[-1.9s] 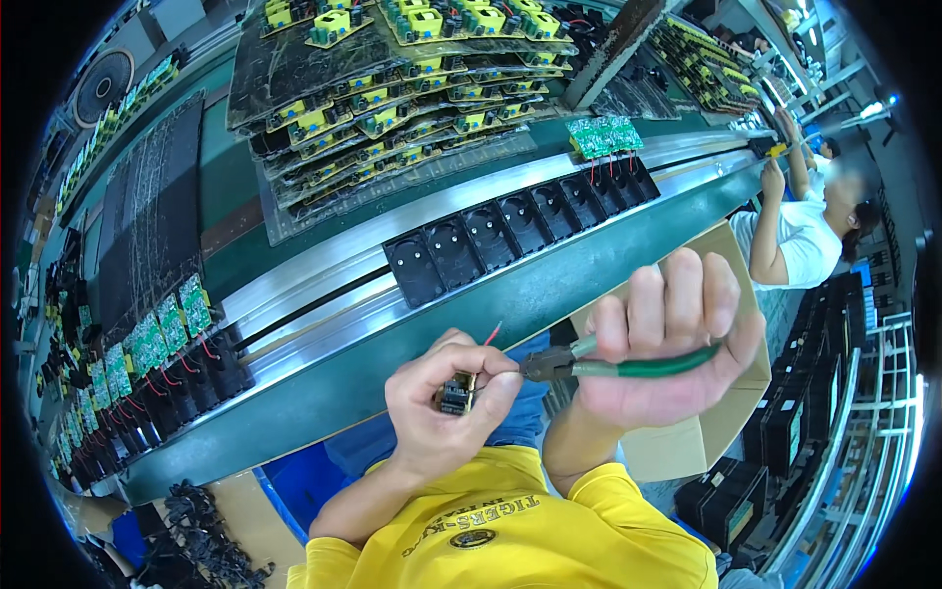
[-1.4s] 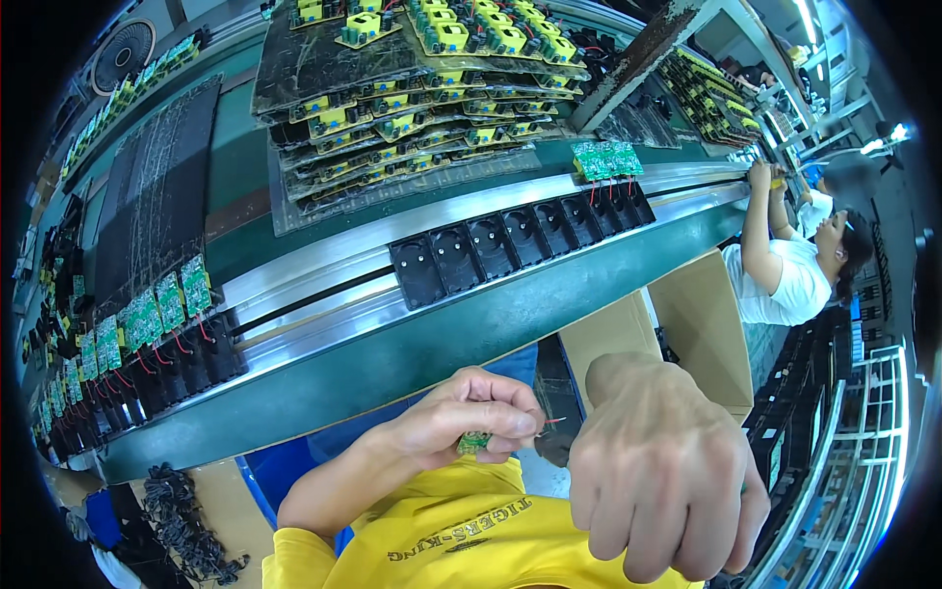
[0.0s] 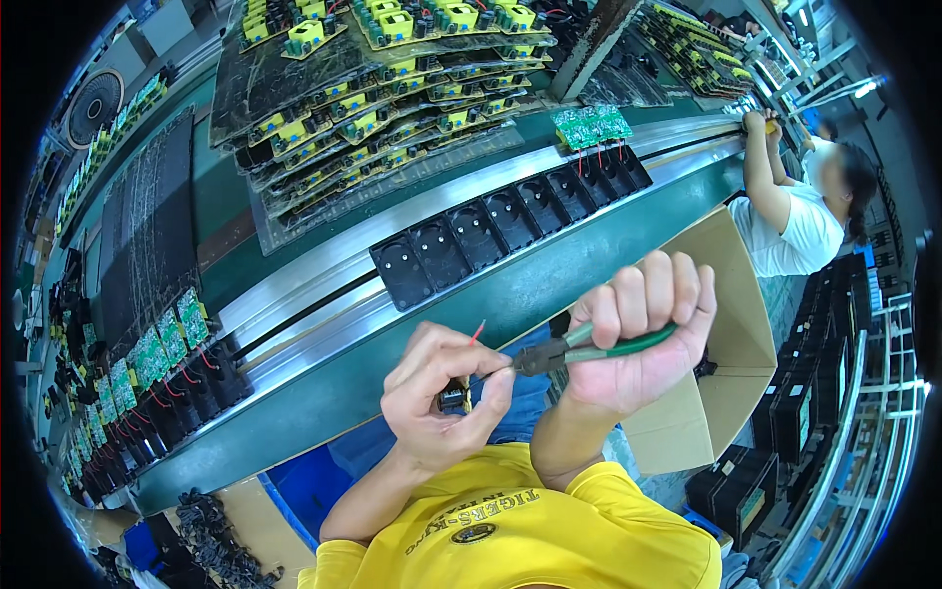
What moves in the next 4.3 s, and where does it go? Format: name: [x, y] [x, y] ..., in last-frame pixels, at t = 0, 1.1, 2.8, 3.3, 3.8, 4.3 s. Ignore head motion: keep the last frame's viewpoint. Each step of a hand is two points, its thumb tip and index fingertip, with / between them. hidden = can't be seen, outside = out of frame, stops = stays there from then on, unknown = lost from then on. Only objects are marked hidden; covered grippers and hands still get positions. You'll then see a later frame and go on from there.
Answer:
green-handled cutting pliers: [581, 348] [544, 324] [468, 304] [474, 300] [480, 294] [488, 288]
small circuit board with red and black wires: [453, 395] [442, 409] [335, 258] [335, 260] [336, 261] [341, 267]
left hand: [501, 371]/[497, 361] [461, 367]/[460, 367] [362, 264]/[355, 256] unknown
right hand: [710, 271]/[696, 294] [487, 361]/[483, 328] [428, 303]/[430, 287] unknown

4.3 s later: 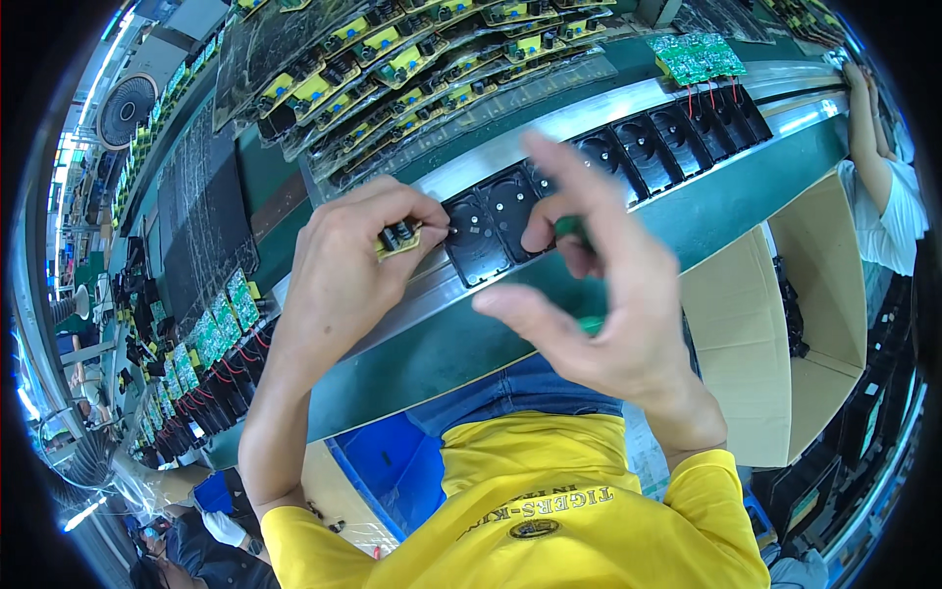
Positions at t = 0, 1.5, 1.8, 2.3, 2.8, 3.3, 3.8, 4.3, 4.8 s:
green-handled cutting pliers: [578, 268] [562, 259] [552, 266] stops
small circuit board with red and black wires: [397, 236] [417, 235] [414, 235] [426, 230] [424, 228] [421, 225] [417, 224] [433, 227] [452, 225]
left hand: [426, 232]/[427, 225] [433, 232]/[439, 219] [445, 221]/[445, 219] [447, 219]/[446, 212] [443, 220]/[443, 213] [443, 221]/[445, 214] [447, 219]/[447, 216] [447, 221]/[447, 215] [460, 219]/[457, 216]
right hand: [493, 267]/[492, 232] [530, 263]/[511, 232] [521, 267]/[512, 247] stops

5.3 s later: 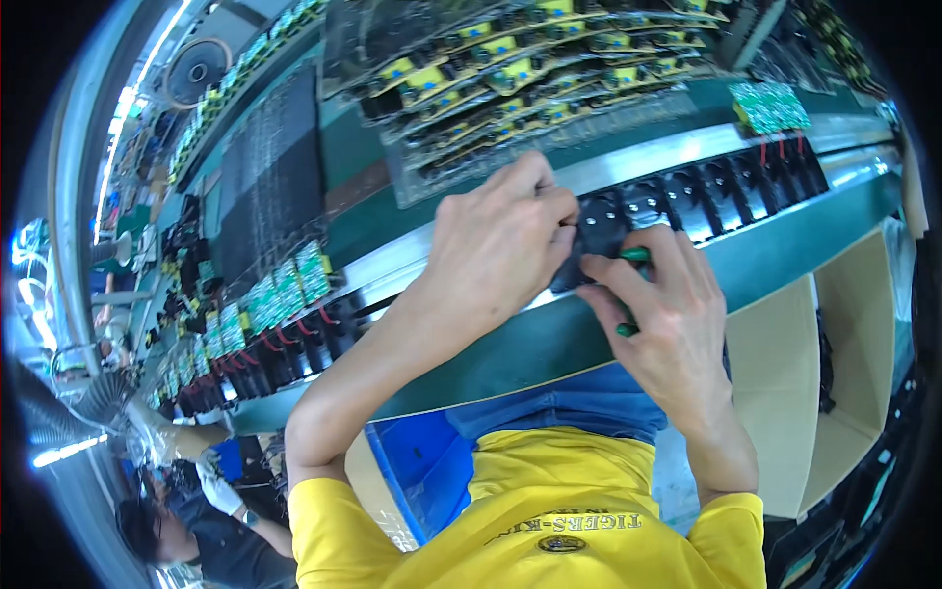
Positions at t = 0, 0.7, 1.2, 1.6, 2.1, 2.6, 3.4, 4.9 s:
green-handled cutting pliers: [633, 280] [631, 270] [650, 197] [596, 175] [561, 134] [623, 279] hidden [712, 299]
small circuit board with red and black wires: hidden hidden hidden [541, 241] [530, 242] [521, 248] [353, 243] [336, 258]
black plastic adapter case: [571, 258] [563, 254] [565, 258] [565, 258] [565, 258] [547, 264] [377, 322] [333, 362]
row of black plastic adapter cases: [720, 196] [720, 196] [720, 196] [720, 196] [720, 196] [720, 196] [711, 198] [748, 220]
left hand: [551, 229]/[550, 224] [558, 226]/[552, 227] [542, 247]/[538, 244] [542, 248]/[537, 245] [534, 239]/[530, 235] [509, 256]/[516, 243] [370, 312]/[392, 269] [536, 375]/[570, 311]
right hand: [599, 288]/[593, 269] [602, 285]/[597, 263] [689, 104]/[579, 106] [630, 87]/[561, 106] [559, 75]/[527, 123] [600, 281]/[589, 253] [808, 160]/[813, 169] [559, 342]/[563, 291]

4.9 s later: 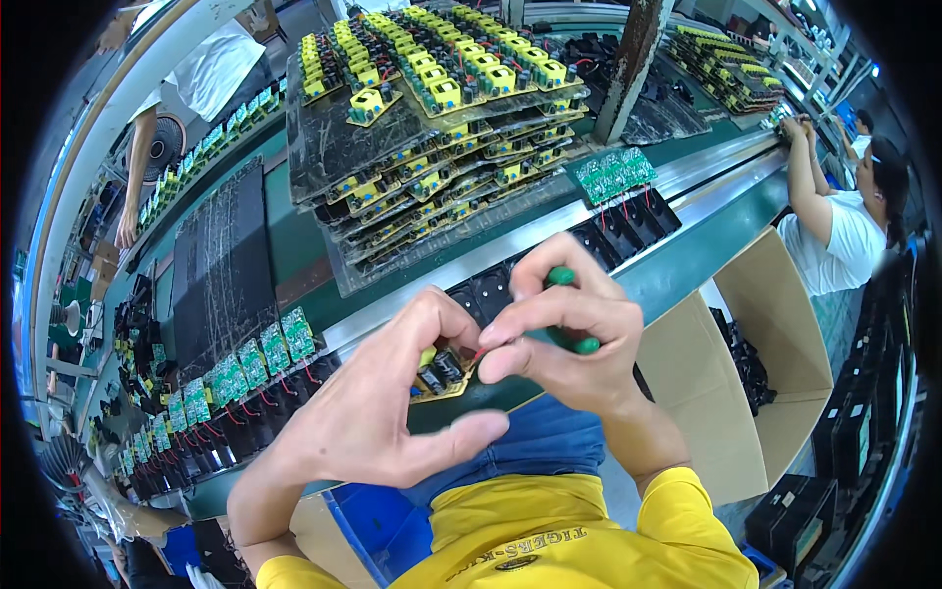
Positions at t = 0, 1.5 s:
green-handled cutting pliers: [568, 306] [514, 339]
small circuit board with red and black wires: [440, 371] [400, 298]
left hand: [464, 387]/[478, 335] [428, 302]/[421, 300]
right hand: [474, 357]/[468, 316] [491, 344]/[489, 329]

